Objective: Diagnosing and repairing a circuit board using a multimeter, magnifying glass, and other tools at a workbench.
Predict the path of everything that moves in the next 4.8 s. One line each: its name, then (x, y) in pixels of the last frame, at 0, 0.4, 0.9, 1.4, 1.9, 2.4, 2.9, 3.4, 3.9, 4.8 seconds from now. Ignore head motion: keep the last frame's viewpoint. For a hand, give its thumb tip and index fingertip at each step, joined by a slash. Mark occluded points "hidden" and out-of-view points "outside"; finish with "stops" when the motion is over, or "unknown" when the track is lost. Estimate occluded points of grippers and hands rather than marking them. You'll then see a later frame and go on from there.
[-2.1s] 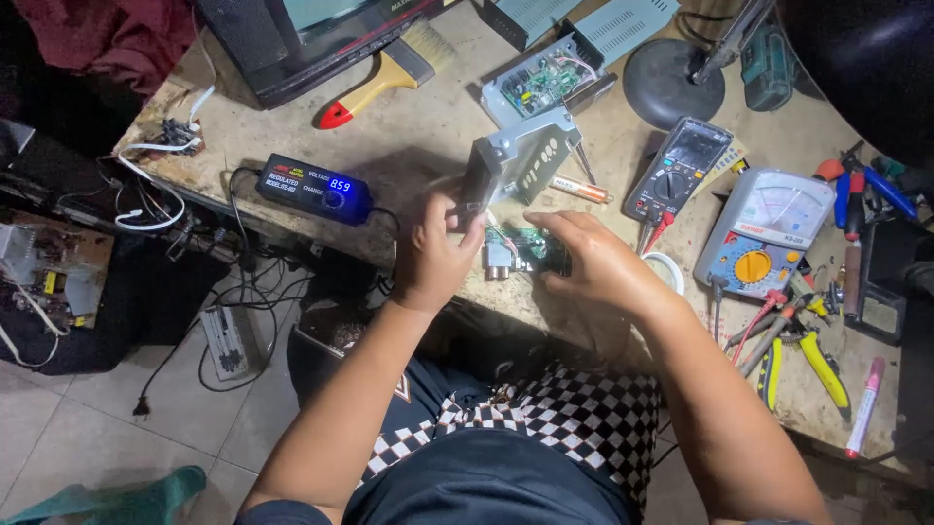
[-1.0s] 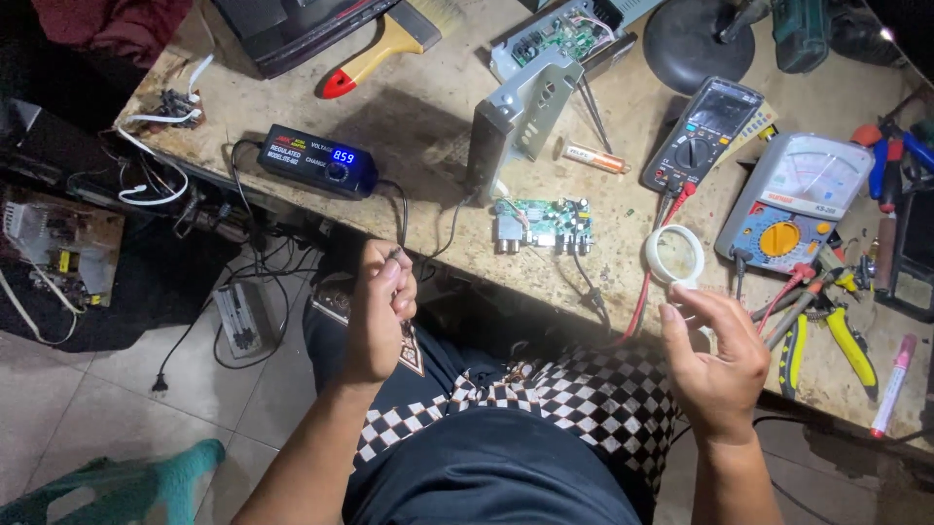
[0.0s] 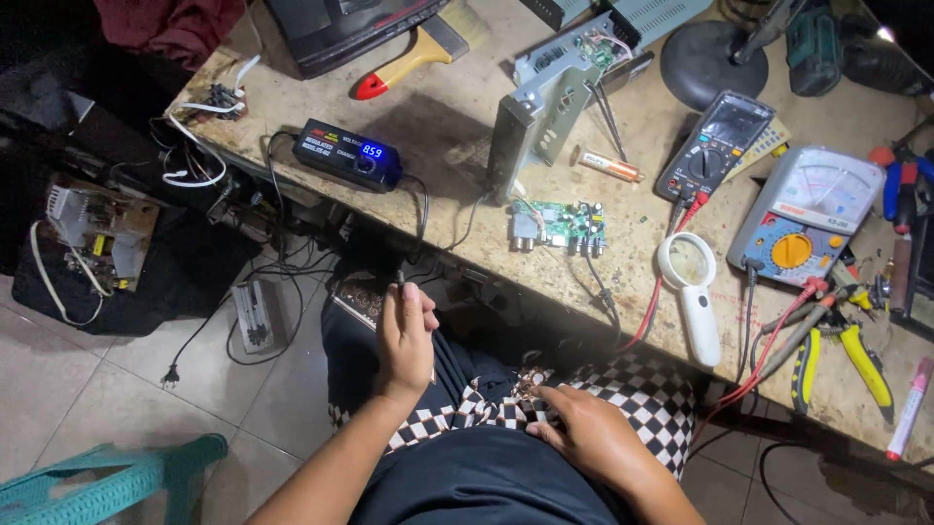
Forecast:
black power cable with barrel plug: (400, 280) (381, 255) (431, 295) (417, 291) (442, 305) (446, 311) (470, 184) (482, 158) (348, 171) (339, 179)
thin black wire with bare end: (464, 236) (464, 232) (457, 273) (462, 345) (480, 352) (494, 374) (496, 337) (501, 324) (520, 314) (521, 316)
left hand: (408, 292)/(429, 307) (410, 272)/(392, 283) (456, 320)/(439, 316) (461, 323)/(428, 315) (480, 338)/(447, 331) (485, 347)/(453, 339) (516, 197)/(473, 191) (518, 177)/(485, 170) (369, 164)/(350, 151) (365, 163)/(350, 163)
right hand: (529, 428)/(531, 387) (523, 422)/(526, 382) (472, 362)/(480, 309) (523, 425)/(529, 423) (707, 405)/(686, 395) (575, 372)/(554, 376) (563, 314)/(549, 309) (567, 301)/(560, 290) (613, 283)/(612, 276) (601, 285)/(599, 280)

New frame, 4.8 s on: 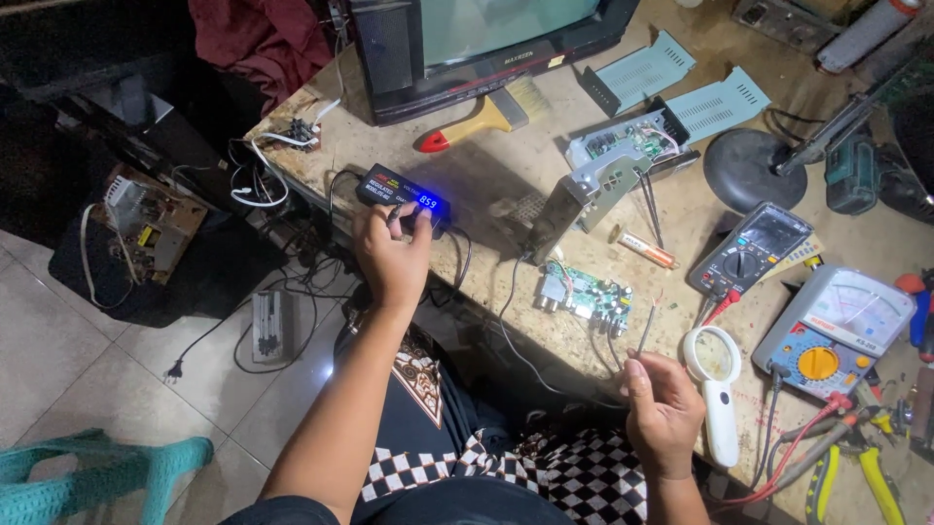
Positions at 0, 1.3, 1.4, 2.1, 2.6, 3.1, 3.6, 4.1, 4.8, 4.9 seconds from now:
left hand: (422, 214)/(409, 212) (421, 213)/(412, 204) (421, 212)/(412, 204) (421, 211)/(410, 209) (421, 213)/(412, 210) (421, 212)/(414, 210) (421, 213)/(400, 249) (419, 212)/(399, 249) (419, 211)/(414, 226) (420, 212)/(415, 221)
right hand: (630, 367)/(627, 361) (646, 361)/(642, 354) stops

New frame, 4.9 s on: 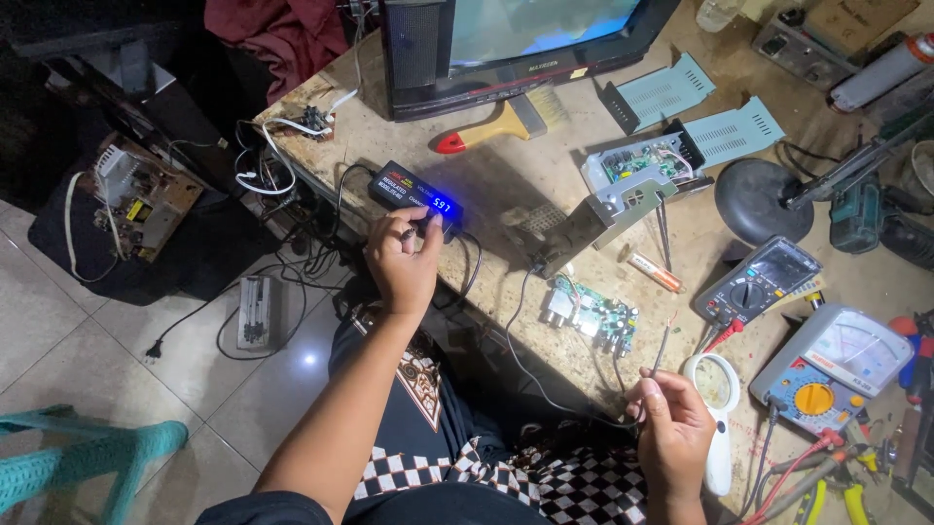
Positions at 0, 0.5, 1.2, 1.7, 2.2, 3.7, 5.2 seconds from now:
left hand: (433, 217)/(427, 226) (434, 216)/(425, 229) (437, 217)/(410, 255) (433, 220)/(411, 256) (433, 221)/(411, 258) (432, 220)/(411, 260) (427, 203)/(407, 227)

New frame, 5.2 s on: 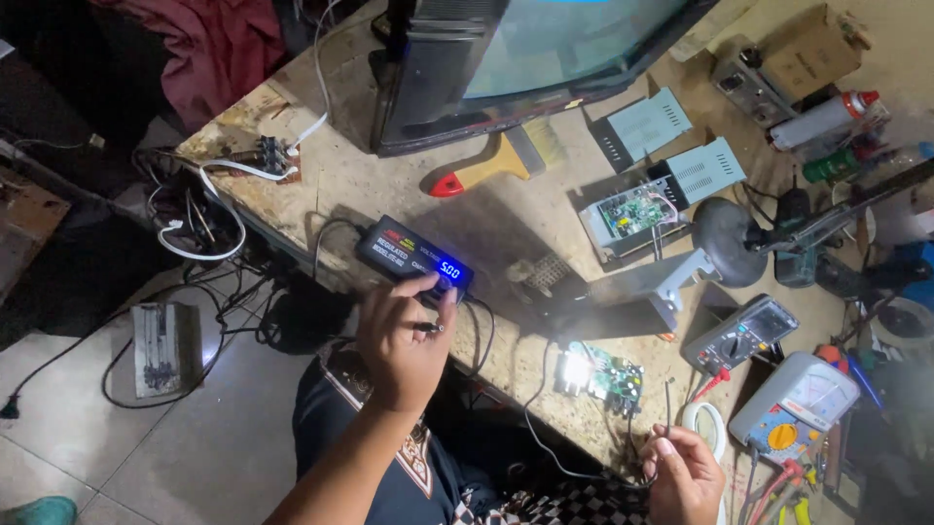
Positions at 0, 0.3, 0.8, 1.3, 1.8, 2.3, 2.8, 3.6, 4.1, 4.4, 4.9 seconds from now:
black power cable with barrel plug: (425, 327) (421, 322) (426, 330) (424, 336) (427, 327) (610, 467) (609, 456) (628, 439) (623, 437) (632, 434) (646, 458)
thin black wire with bare end: (558, 464) (561, 469) (550, 463) (569, 471) (578, 477) (605, 506) (632, 497) (649, 454) (641, 457) (643, 455) (658, 467)
left hand: (449, 287)/(428, 320) (447, 281)/(416, 314) (462, 293)/(437, 326) (455, 303)/(431, 347) (465, 308)/(453, 318) (662, 485)/(653, 453) (655, 480)/(607, 491) (662, 451)/(624, 468) (646, 446)/(616, 457) (653, 450)/(626, 459) (680, 472)/(645, 471)
right hand: (661, 443)/(661, 431) (674, 445)/(665, 431) (655, 443)/(656, 435) (671, 429)/(660, 428) (677, 438)/(668, 435) (655, 507)/(652, 497) (642, 507)/(633, 488) (671, 476)/(673, 448) (681, 488)/(684, 469) (680, 491)/(684, 471) (697, 493)/(696, 474)

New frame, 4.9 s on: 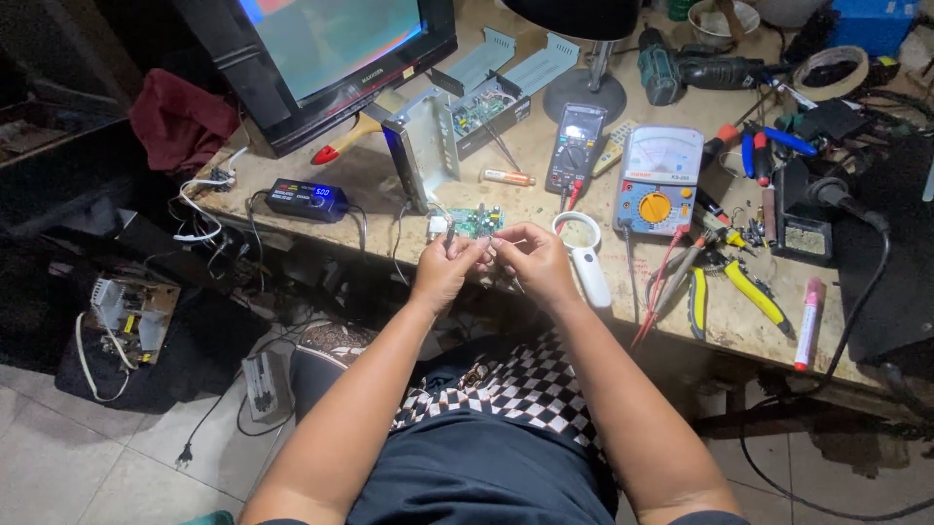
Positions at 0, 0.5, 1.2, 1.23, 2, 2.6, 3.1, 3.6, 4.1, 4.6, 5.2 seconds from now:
black power cable with barrel plug: (450, 235) (441, 240) (295, 142) (291, 135) (388, 191) (331, 203) (242, 118) (263, 173) (265, 177) (260, 188) (279, 176)
thin black wire with bare end: (489, 251) (485, 250) (393, 262) (393, 261) (392, 255) (394, 254) (386, 222) stops
white magnifying glass: (584, 254) (584, 254) (584, 254) (584, 254) (584, 254) (584, 254) (584, 254) (584, 254) (584, 254) (578, 252) (612, 254)
left hand: (487, 238)/(461, 248) (480, 243)/(450, 258) (327, 125)/(323, 139) (322, 120)/(318, 134) (353, 141)/(353, 143) (324, 120)/(299, 150) (51, 23)/(59, 25) (240, 164)/(232, 187) (259, 198)/(244, 208) (246, 215)/(246, 220) (260, 184)/(258, 187)
right hand: (495, 243)/(496, 233) (492, 241)/(501, 222) (496, 236)/(496, 230) (496, 236)/(495, 230) (499, 234)/(496, 228) (498, 238)/(495, 234) (298, 257)/(297, 251) (303, 201)/(296, 161) (366, 317)/(362, 294) (563, 256)/(584, 234) (603, 261)/(621, 244)

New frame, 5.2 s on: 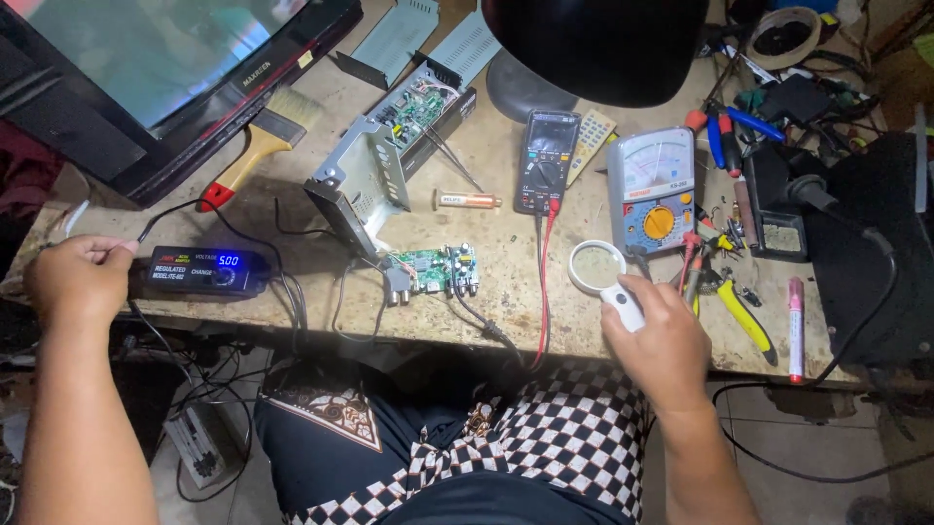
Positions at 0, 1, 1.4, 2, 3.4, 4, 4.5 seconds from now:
black power cable with barrel plug: (153, 223) (107, 278) stops
left hand: (128, 246)/(126, 249) (341, 250)/(291, 226) (363, 252)/(319, 230) (349, 246)/(333, 237) (364, 244)/(338, 223) (368, 249)/(341, 233) (357, 249)/(336, 231)
right hand: (611, 308)/(622, 279) (470, 181)/(469, 168) (467, 194)/(469, 180) (464, 211)/(463, 194) (467, 294)/(446, 239) stops

